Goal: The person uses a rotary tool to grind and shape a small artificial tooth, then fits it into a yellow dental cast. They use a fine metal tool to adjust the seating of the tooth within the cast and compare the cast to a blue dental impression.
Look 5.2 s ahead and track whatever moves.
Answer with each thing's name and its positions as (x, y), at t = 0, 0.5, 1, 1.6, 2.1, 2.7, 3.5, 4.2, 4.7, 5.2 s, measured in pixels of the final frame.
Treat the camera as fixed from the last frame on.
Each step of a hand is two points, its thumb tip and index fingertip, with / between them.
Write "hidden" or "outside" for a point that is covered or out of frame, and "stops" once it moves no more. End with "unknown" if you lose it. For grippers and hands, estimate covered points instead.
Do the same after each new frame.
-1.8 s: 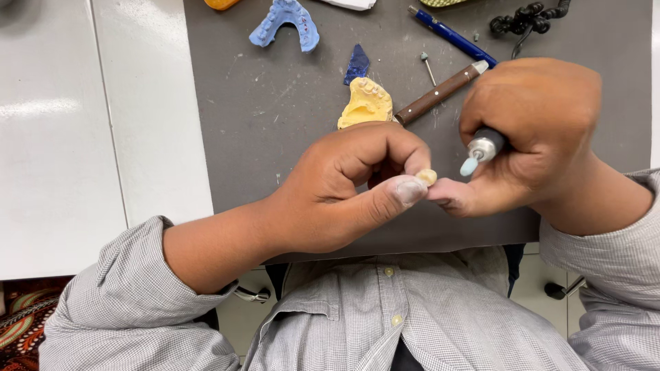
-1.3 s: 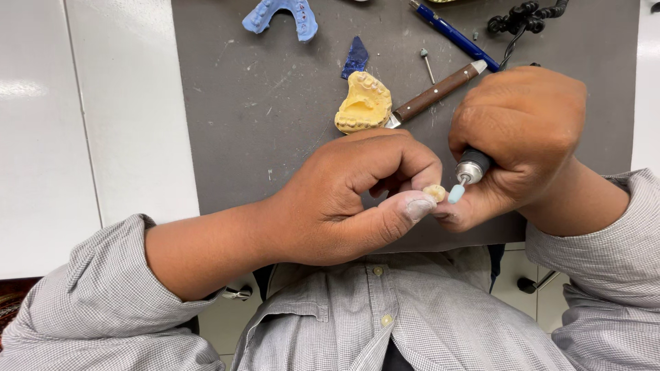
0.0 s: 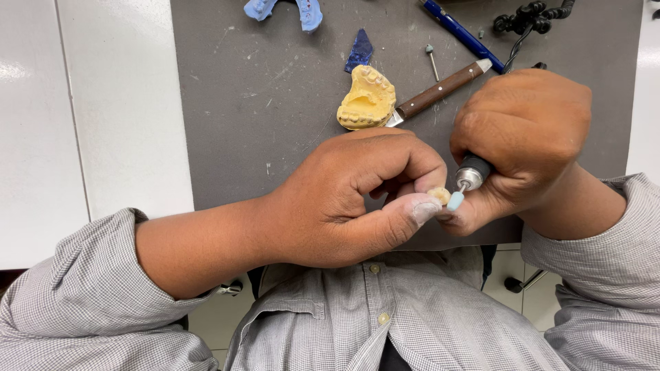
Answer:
small artificial tooth: (439, 196) (441, 200) (439, 203) (438, 206) (440, 210) (438, 211) (433, 202) (434, 207) (434, 207) (431, 185)
black rotary tool with pale blue bit: (474, 167) (476, 169) (476, 174) (476, 175) (477, 176) (476, 173) (471, 177) (475, 175) (473, 178) (487, 160)
left hand: (431, 211)/(422, 203) (432, 215)/(418, 209) (430, 218)/(420, 211) (428, 219)/(421, 212) (426, 223)/(418, 216) (425, 221)/(417, 212) (422, 216)/(416, 210) (423, 220)/(416, 213) (423, 219)/(418, 213) (419, 191)/(420, 194)
right hand: (427, 226)/(474, 151) (425, 229)/(473, 151) (431, 233)/(474, 153) (426, 233)/(470, 152) (433, 242)/(471, 154) (427, 234)/(468, 152) (419, 235)/(473, 151) (422, 237)/(473, 153) (420, 237)/(472, 153) (419, 192)/(479, 153)

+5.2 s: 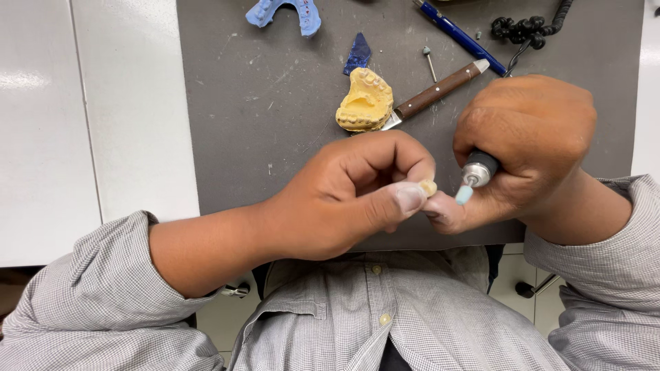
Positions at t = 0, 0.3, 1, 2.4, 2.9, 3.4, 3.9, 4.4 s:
small artificial tooth: (428, 188) (419, 195) (415, 194) (416, 194) (415, 190) (416, 197) stops
black rotary tool with pale blue bit: (482, 164) (509, 212) (467, 164) (456, 165) (456, 165) (458, 167) (460, 169) (471, 164)
left hand: (416, 193)/(418, 196) (409, 204)/(405, 194) (407, 198)/(401, 202) stops
right hand: (417, 195)/(475, 158) (422, 193)/(430, 169) (406, 198)/(470, 160) (404, 213)/(460, 160) (406, 215)/(460, 160) (406, 217)/(462, 159) (407, 219)/(464, 160) (409, 204)/(470, 159)

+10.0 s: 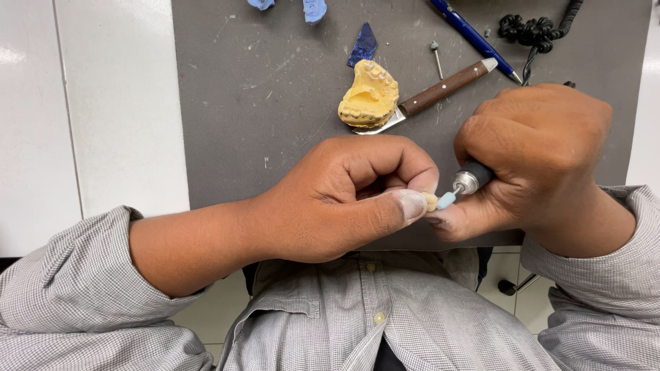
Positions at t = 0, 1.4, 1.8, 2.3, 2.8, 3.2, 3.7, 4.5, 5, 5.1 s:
small artificial tooth: (429, 201) (429, 201) (434, 208) (432, 208) (428, 182) (431, 189) (429, 192) (428, 201) (431, 208) (428, 209)
left hand: (417, 206)/(416, 213) (416, 207)/(412, 208) (418, 212)/(415, 212) (420, 209)/(417, 215) (408, 185)/(421, 181) (413, 191)/(421, 193) (414, 195)/(420, 194) (415, 204)/(416, 206) (417, 211)/(411, 215) (418, 212)/(412, 216)
right hand: (412, 221)/(480, 160) (412, 215)/(480, 159) (413, 218)/(477, 162) (412, 232)/(474, 166) (413, 199)/(478, 161) (417, 212)/(475, 160) (412, 210)/(475, 160) (412, 219)/(476, 161) stops

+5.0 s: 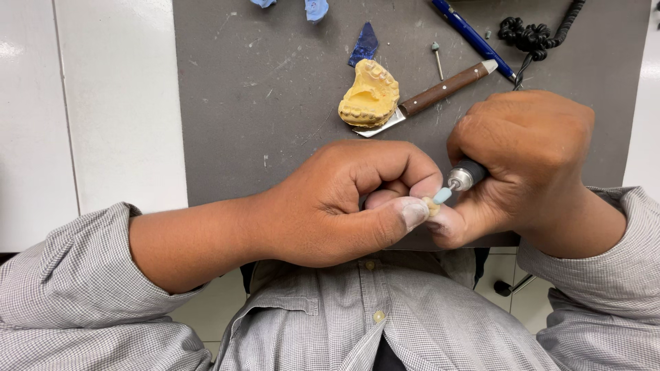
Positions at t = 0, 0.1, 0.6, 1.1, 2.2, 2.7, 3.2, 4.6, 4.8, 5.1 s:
small artificial tooth: (431, 207) (429, 208) (427, 208) (426, 206) (425, 169) (423, 171) (421, 173) (426, 127) (439, 141) (444, 138)
black rotary tool with pale blue bit: (469, 171) (468, 173) (469, 176) (468, 177) (529, 198) (510, 212) (514, 191) (631, 141) stops
left hand: (418, 210)/(412, 215) (418, 211)/(412, 216) (414, 215)/(412, 215) (413, 210)/(413, 211) (405, 187)/(398, 180) (405, 185)/(396, 187) (402, 188)/(398, 192) (415, 146)/(404, 132) (427, 164)/(431, 153) (428, 165)/(443, 156)
right hand: (410, 218)/(474, 164) (410, 220)/(473, 164) (412, 230)/(473, 165) (409, 222)/(472, 164) (429, 184)/(449, 147) (447, 208)/(434, 169) (442, 200)/(436, 152) (500, 153)/(510, 92) (457, 148)/(436, 113) (463, 139)/(437, 119)

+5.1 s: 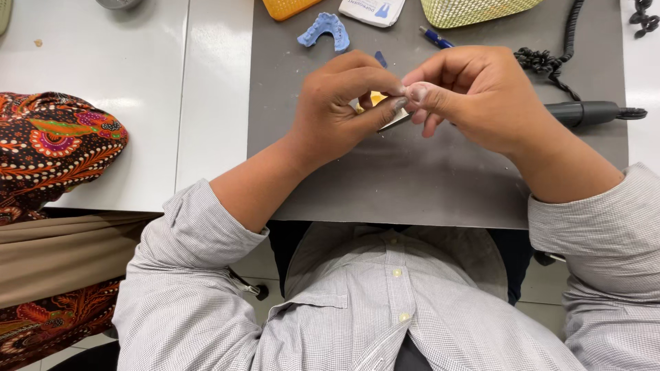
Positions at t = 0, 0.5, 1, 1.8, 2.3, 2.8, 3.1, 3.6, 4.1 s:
small artificial tooth: (406, 93) (437, 59) (431, 68) (415, 59) hidden hidden hidden hidden hidden
yellow dental cast: (375, 99) (376, 96) (371, 81) (372, 54) (393, 86) (392, 88) (390, 98) (377, 83) (404, 115)
left hand: (400, 106)/(401, 93) (370, 121)/(384, 68) (371, 107)/(371, 52) (369, 69)/(383, 16) (397, 115)/(400, 70) (399, 118)/(402, 72) (402, 130)/(400, 87) (394, 98)/(367, 74) (384, 115)/(369, 93)
right hand: (417, 93)/(408, 94) (442, 53)/(441, 51) (444, 65)/(437, 59) (431, 50)/(431, 39) (412, 84)/(420, 54) (410, 88)/(411, 71) (404, 97)/(411, 74) (402, 114)/(418, 70) (421, 137)/(424, 104)

